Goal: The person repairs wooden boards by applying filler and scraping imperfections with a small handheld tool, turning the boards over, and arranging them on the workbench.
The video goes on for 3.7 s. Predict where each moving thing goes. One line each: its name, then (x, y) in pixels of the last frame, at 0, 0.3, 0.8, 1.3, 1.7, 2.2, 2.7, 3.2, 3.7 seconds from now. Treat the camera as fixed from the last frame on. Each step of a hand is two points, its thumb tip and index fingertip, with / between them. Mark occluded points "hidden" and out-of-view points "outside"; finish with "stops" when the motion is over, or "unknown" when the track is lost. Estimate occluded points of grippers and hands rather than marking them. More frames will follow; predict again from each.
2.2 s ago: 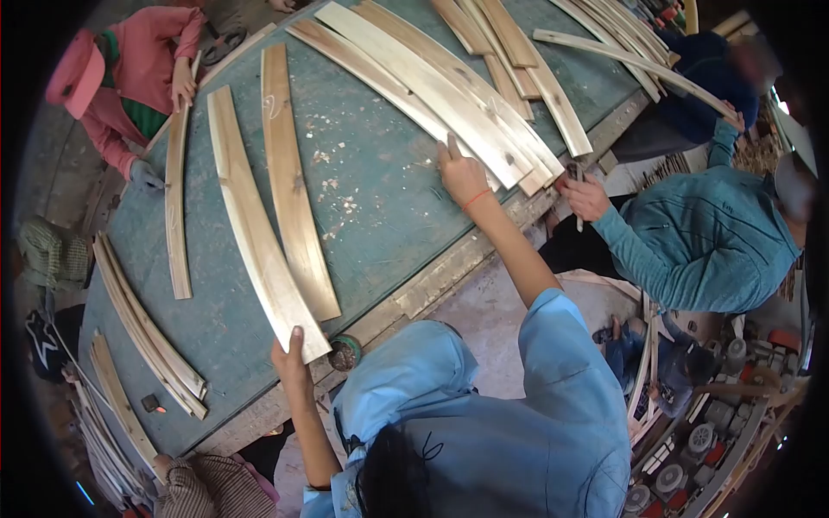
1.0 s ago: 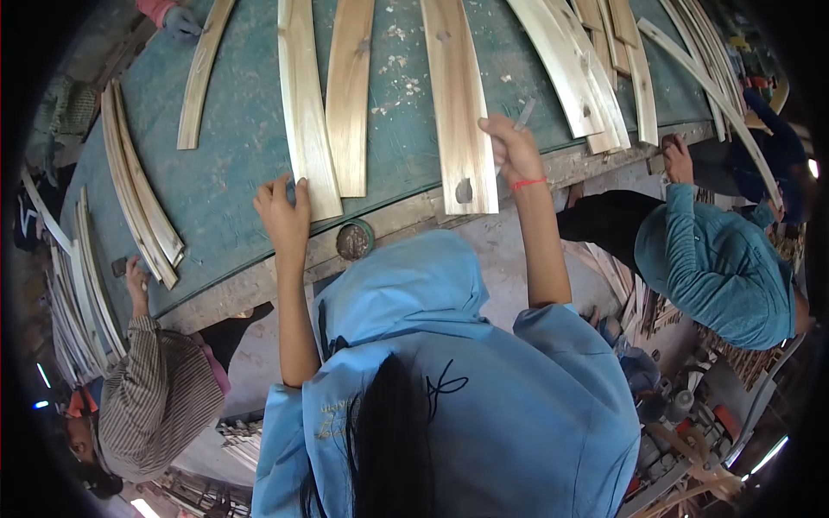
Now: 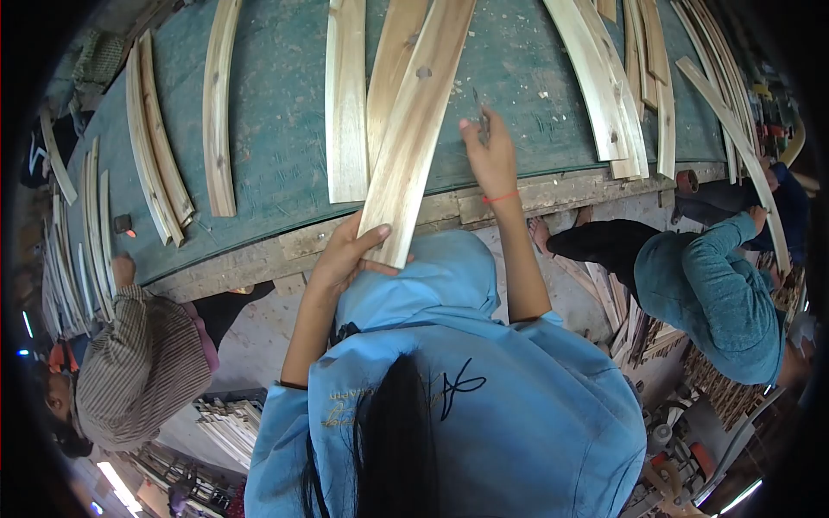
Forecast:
brown-streaked board with two filler patches: (418, 104) (401, 117) (382, 131) (375, 131) (366, 108) (325, 209) (341, 242) (337, 242) (338, 233)
small metal filler spatula: (481, 114) (440, 97) (456, 108) (442, 116) (441, 130) (407, 103) (388, 110) (388, 113) (391, 101)
left hand: (389, 225)/(393, 210) (369, 253)/(365, 235) (321, 229)/(357, 221) (340, 256)/(353, 220) (344, 243)/(349, 215) (302, 322)/(306, 287) (319, 340)/(321, 318) stops
right hand: (467, 122)/(480, 111) (445, 114)/(439, 102) (456, 123)/(452, 111) (443, 135)/(439, 121) (434, 136)/(431, 119) (397, 115)/(398, 95) (379, 124)/(386, 108) (374, 129)/(379, 93) (381, 111)/(381, 89)

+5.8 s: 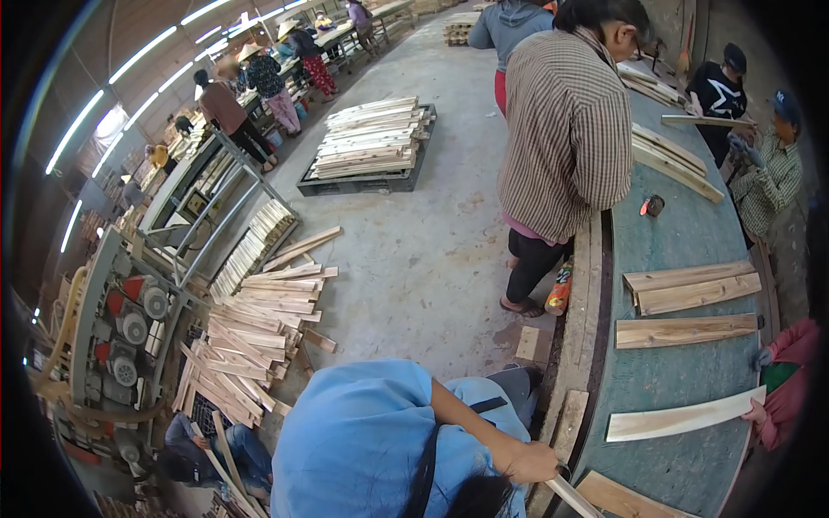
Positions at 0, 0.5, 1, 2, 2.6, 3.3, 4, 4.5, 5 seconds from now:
brown-streaked board with two filler patches: hidden hidden (581, 505) (625, 504) (648, 511) (645, 503) stops
small metal filler spatula: hidden hidden hidden (643, 517) outside outside outside hidden hidden

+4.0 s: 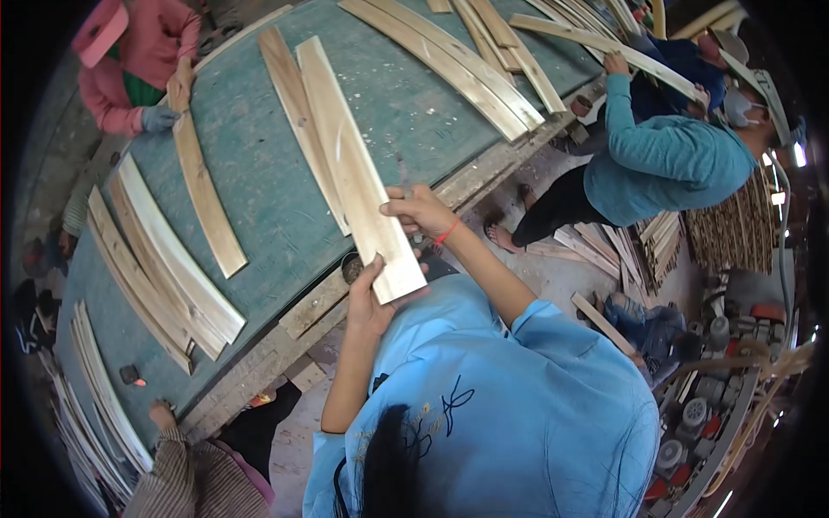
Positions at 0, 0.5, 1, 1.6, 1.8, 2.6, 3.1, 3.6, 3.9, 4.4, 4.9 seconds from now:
pale chalk-marked board with patched end: (352, 168) (353, 125) (361, 97) (370, 97) (373, 100) (351, 108) (363, 97) stops
light curved board with tan grain: (438, 65) (438, 65) (438, 65) (441, 71) (451, 77) (430, 69) stops
wooden board chalked with a 3: hidden hidden hidden hidden hidden (496, 31) (485, 22) (508, 36) (526, 62) (497, 52) (471, 29)
knotty wooden board chalked with an X: hidden hidden hidden hidden hidden hidden hidden (528, 6) (583, 31) (552, 36) (516, 77)
small metal filler spatula: (404, 179) hidden hidden (518, 92) (520, 90) (518, 64) (515, 69) (542, 75) (572, 112) (573, 94) (534, 163)
left hand: (380, 258)/(398, 246) (402, 196)/(402, 191) (429, 155)/(417, 156) (441, 151)/(432, 156) (443, 150)/(434, 153) (410, 166)/(401, 177) (435, 160)/(416, 177) (436, 143)/(400, 142) (519, 85)/(525, 104) (498, 82)/(493, 97) (442, 112)/(476, 121)
right hand: (385, 207)/(376, 205) (480, 133)/(485, 124) (501, 125)/(500, 107) (506, 105)/(497, 106) (506, 103)/(494, 104) (509, 67)/(515, 73) (491, 74)/(517, 68) (530, 88)/(554, 78) (562, 123)/(582, 120) (553, 96)/(548, 107) (512, 183)/(530, 155)

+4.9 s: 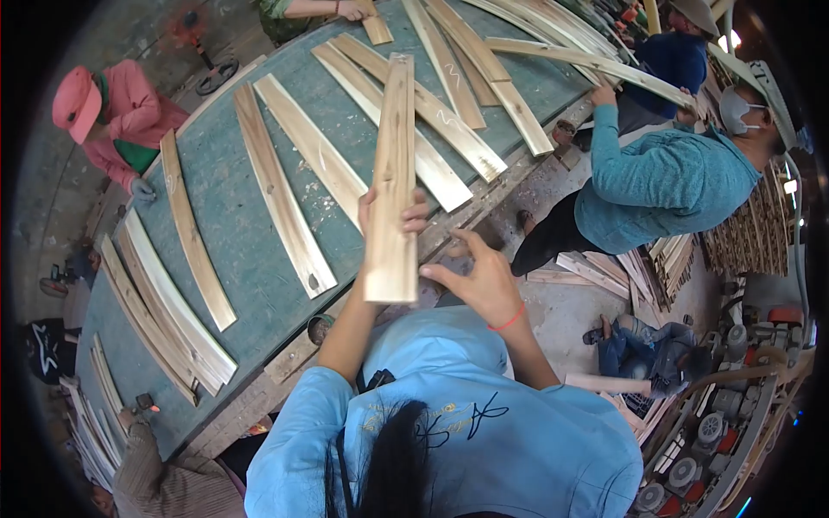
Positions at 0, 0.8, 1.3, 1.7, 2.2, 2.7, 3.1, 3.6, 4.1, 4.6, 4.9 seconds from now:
knotty wooden board chalked with an X: (394, 175) (240, 384) (239, 415) (239, 415) (239, 415) (239, 415) (253, 411) (237, 449) (243, 453) stops
small metal filler spatula: (459, 242) (300, 320) (313, 318) (312, 336) (320, 338) (330, 338) (304, 362) (295, 366) (266, 370) stops
left hand: (372, 190)/(410, 192) (313, 411)/(271, 397) (322, 368)/(279, 355) (335, 348)/(305, 339) (331, 347)/(304, 338) (323, 405)/(302, 402) (332, 428)/(286, 425) (283, 459)/(303, 430) stops
right hand: (428, 272)/(460, 231) (310, 328)/(315, 316) (330, 326)/(330, 323) (319, 334)/(324, 331) (324, 333)/(327, 326) (335, 335)/(343, 332) (308, 362)/(314, 361) (301, 366)/(300, 363) (284, 369)/(274, 365) stops

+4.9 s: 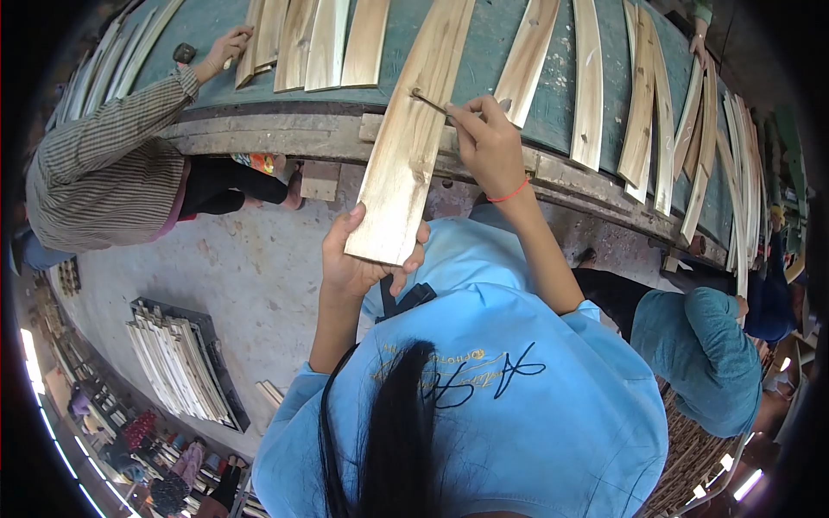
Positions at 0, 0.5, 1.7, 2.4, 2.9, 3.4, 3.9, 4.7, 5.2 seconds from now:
knotty wooden board chalked with an X: (417, 114) (403, 115) (400, 111) (401, 105) (411, 91) (434, 79) (428, 77) (435, 60) (422, 59)
small metal filler spatula: (433, 104) (434, 109) (434, 106) (432, 105) (437, 100) (446, 108) (486, 91) (456, 81) (486, 80)
left hand: (350, 201)/(415, 195) (348, 203)/(411, 196) (358, 205)/(420, 201) (349, 204)/(415, 192) (361, 204)/(424, 198) (367, 207)/(429, 202) (355, 172)/(427, 169) (370, 161)/(444, 159) (365, 124)/(435, 124)
right hand: (461, 124)/(453, 112) (461, 120)/(455, 120) (465, 125)/(454, 111) (459, 114)/(450, 102) (474, 117)/(456, 107) (470, 117)/(464, 107) (489, 115)/(482, 103) (482, 99)/(474, 87) (499, 101)/(489, 91)

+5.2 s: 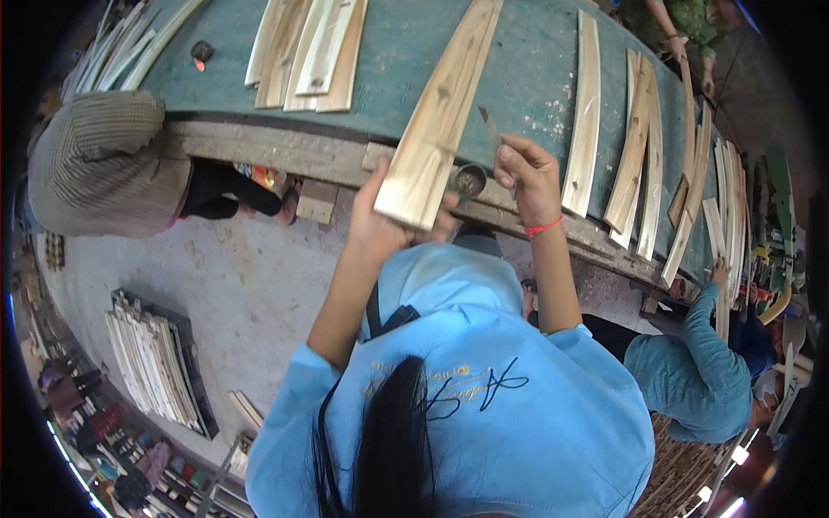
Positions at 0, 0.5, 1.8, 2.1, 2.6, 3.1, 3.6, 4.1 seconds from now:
knotty wooden board chalked with an X: (442, 110) (447, 106) (441, 102) (418, 117) (370, 180) (360, 200) stops
small metal filler spatula: (492, 129) (486, 159) (449, 161) (507, 142) (491, 90) (460, 73) stops
left hand: (376, 158)/(440, 166) (386, 153)/(443, 153) (373, 155)/(433, 158) (348, 180)/(401, 178) (269, 316)/(311, 313) (258, 345)/(301, 343) stops
right hand: (502, 151)/(493, 141) (499, 179)/(494, 169) (475, 180)/(469, 168) (517, 156)/(507, 143) (492, 90)/(490, 86) (465, 82)/(466, 76) (464, 85)/(464, 78) (471, 78)/(469, 74)

